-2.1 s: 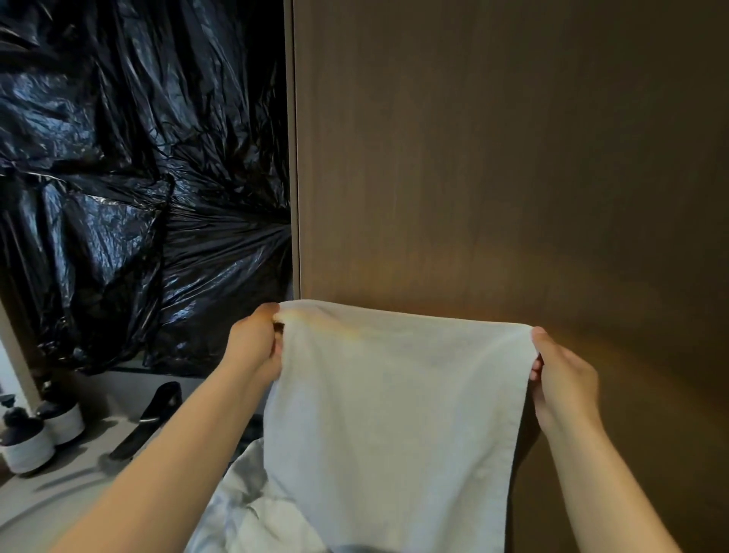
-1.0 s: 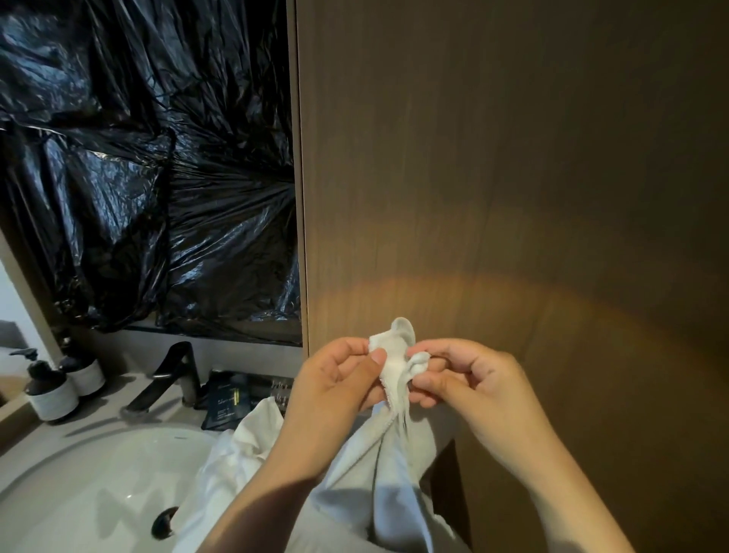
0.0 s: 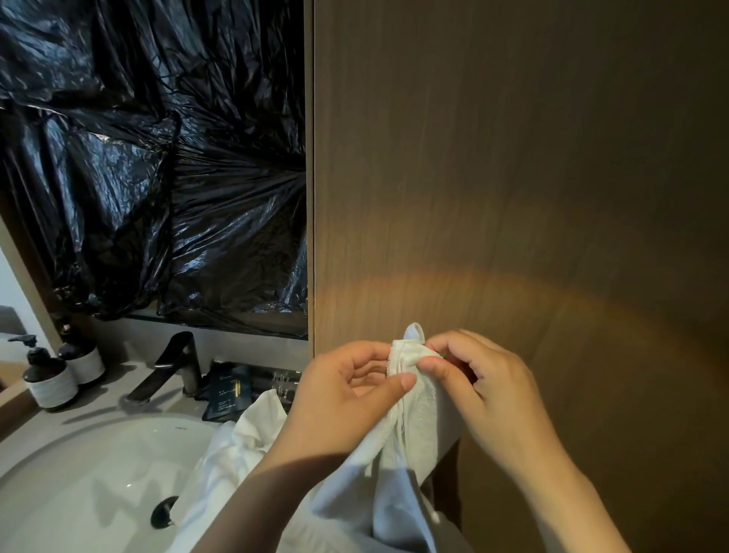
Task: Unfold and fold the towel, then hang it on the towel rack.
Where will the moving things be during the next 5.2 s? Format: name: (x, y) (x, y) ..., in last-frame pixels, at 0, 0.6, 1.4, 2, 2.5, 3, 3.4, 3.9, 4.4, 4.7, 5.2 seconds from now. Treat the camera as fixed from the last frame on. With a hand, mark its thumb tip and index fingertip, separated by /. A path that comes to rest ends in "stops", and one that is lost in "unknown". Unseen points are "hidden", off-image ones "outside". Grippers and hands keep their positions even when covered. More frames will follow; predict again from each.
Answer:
small white hand towel: (387, 479) (374, 446) (415, 410) (444, 351) (412, 371) (437, 424) (397, 417) (312, 549) outside outside outside
left hand: (408, 376)/(414, 355) (369, 311)/(378, 302) (359, 263)/(367, 256) (345, 186)/(356, 195) (425, 204)/(432, 194) (395, 345)/(392, 326) (348, 358)/(349, 363) (322, 439)/(313, 448) (369, 490)/(362, 491) (283, 486)/(286, 472) (221, 518)/(226, 502)
right hand: (421, 357)/(417, 361) (423, 379)/(429, 378) (496, 324)/(489, 326) (507, 210)/(531, 160) (450, 220)/(439, 192) (459, 226)/(449, 225) (463, 226)/(452, 232) (463, 407)/(461, 421) (502, 502)/(503, 523) (430, 496)/(439, 477) (304, 531)/(297, 501)

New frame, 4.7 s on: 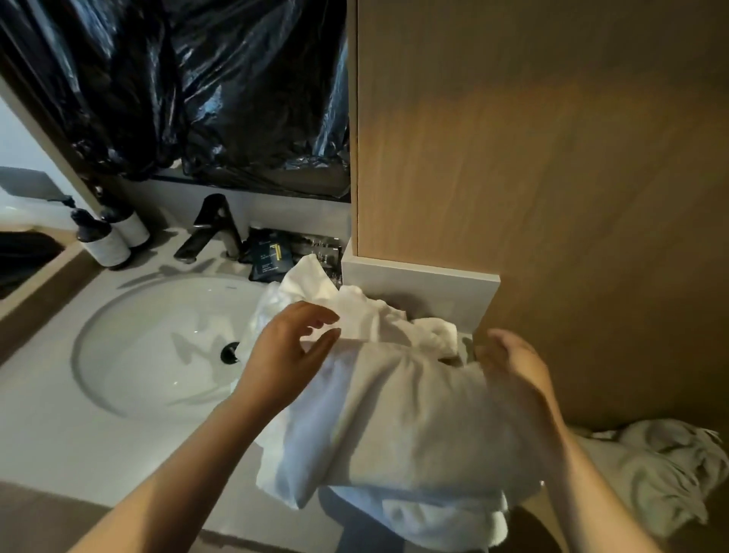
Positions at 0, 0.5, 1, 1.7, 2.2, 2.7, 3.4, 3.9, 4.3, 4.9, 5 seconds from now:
small white hand towel: (382, 422) (340, 421) (334, 421) (335, 433) (339, 439) (338, 430) (341, 429) (339, 427) (338, 429) (344, 437) (345, 435)
left hand: (335, 330)/(337, 319) (280, 354)/(282, 343) (280, 335)/(274, 364) (259, 430)/(278, 443) (261, 488)/(267, 496) (264, 503)/(261, 488) (252, 462)/(274, 471) (255, 456)/(271, 477) (254, 471)/(265, 471) (269, 483)/(273, 487) (259, 459)/(262, 471)
right hand: (479, 346)/(487, 331) (358, 368)/(350, 344) (324, 389)/(315, 354) (310, 367)/(313, 366) (308, 370)/(312, 367) (303, 354)/(310, 351) (295, 356)/(295, 337) (310, 331)/(319, 338) (304, 331)/(316, 333) (304, 334)/(329, 347) (308, 340)/(330, 347)

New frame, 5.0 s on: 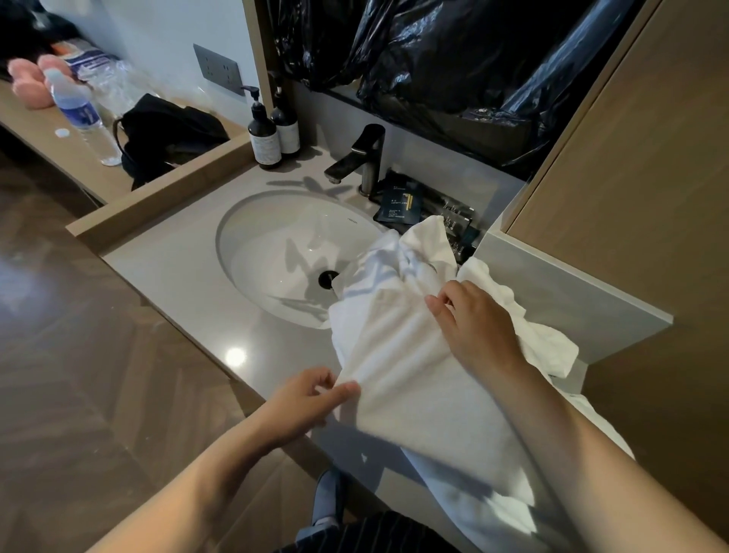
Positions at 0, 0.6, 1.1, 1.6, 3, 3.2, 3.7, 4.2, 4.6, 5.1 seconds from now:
small white hand towel: (439, 399) (460, 396) (510, 419) (619, 263) (451, 388) (459, 384) (463, 376) outside hidden hidden
left hand: (354, 381)/(349, 392) (376, 316)/(362, 342) (501, 341)/(490, 316) (588, 259)/(534, 223) (522, 398)/(526, 322) (547, 338)/(501, 303) (553, 323)/(516, 295) outside unknown
right hand: (431, 296)/(447, 312) (470, 311)/(492, 332) (542, 347)/(555, 358) (682, 295)/(695, 293) (569, 432)/(551, 449) (555, 443)/(554, 462) (579, 450)/(613, 450) unknown

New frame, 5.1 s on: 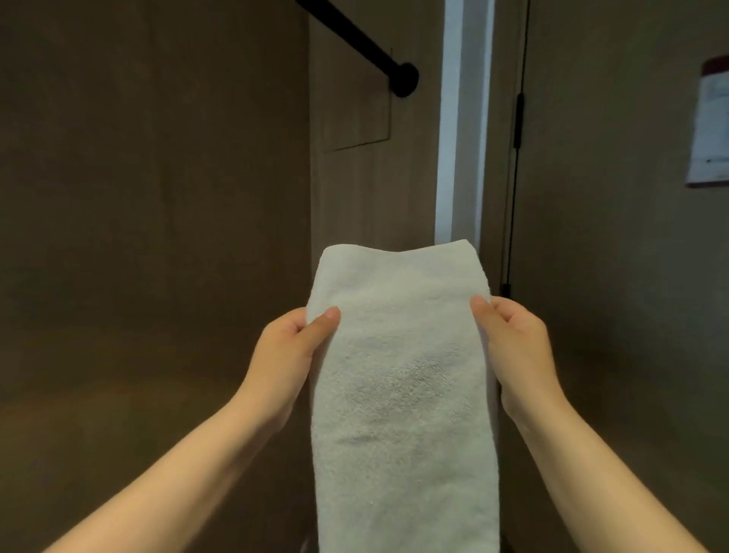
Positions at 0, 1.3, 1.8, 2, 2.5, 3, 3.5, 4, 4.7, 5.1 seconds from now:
small white hand towel: (404, 416) (362, 209) (372, 180) (370, 166) (347, 136) (341, 141) (362, 144) (369, 141) (364, 103) (349, 108)
left hand: (335, 309)/(348, 327) (328, 122)/(323, 122) (359, 117)/(355, 73) (358, 119)/(355, 41) (352, 77)/outside (356, 71)/(332, 1) (359, 86)/(323, 68) (369, 58)/(357, 73) outside/(342, 6) outside
right hand: (475, 296)/(456, 308) (392, 156)/(403, 136) (383, 133)/(410, 97) (379, 120)/(414, 74) (373, 91)/(411, 42) (373, 87)/(387, 40) (376, 75)/(373, 53) (421, 75)/(417, 72) (408, 46)/(405, 68) (401, 52)/(393, 53)

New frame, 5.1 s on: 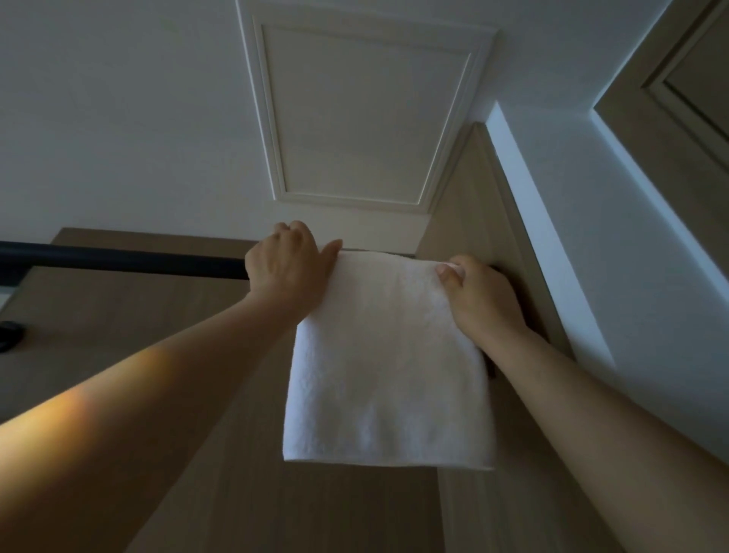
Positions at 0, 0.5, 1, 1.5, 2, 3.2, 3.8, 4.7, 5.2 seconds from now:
small white hand towel: (390, 353) (394, 353) (388, 334) (388, 339) (384, 340) (380, 342) (407, 343) (405, 349) (405, 356)
left hand: (336, 231)/(295, 237) (331, 308)/(317, 331) (329, 261)/(298, 298) (339, 327)/(339, 356) (333, 381)/(331, 404) (321, 375)/(318, 377) (353, 375)/(347, 374) (348, 388)/(333, 383) outside
right hand: (442, 260)/(447, 265) (450, 320)/(452, 338) (445, 273)/(451, 301) (451, 357)/(438, 390) (445, 372)/(430, 378) (349, 265)/(365, 250) (378, 275)/(393, 261) (392, 317)/(406, 278) outside/(422, 552)

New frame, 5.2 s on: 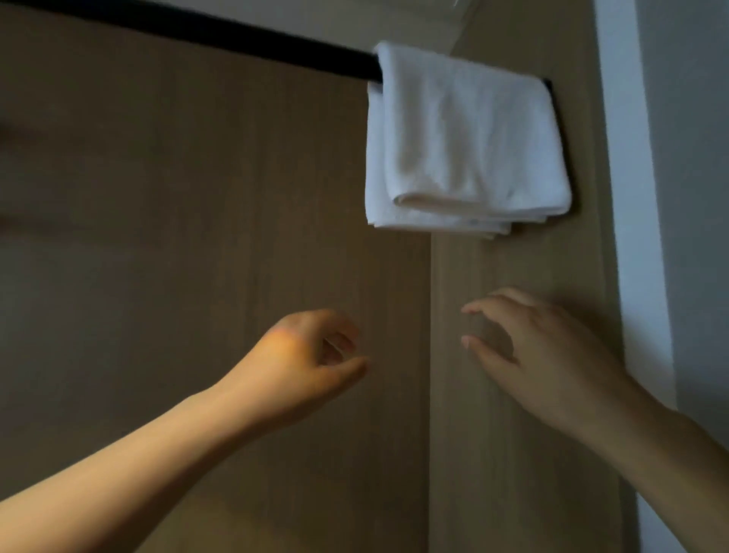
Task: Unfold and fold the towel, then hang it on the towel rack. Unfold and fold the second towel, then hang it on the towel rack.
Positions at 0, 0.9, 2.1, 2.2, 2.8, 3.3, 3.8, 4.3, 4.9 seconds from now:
left hand: (366, 359)/(361, 343) outside unknown
right hand: (459, 333)/(453, 304) outside outside outside outside outside outside outside outside

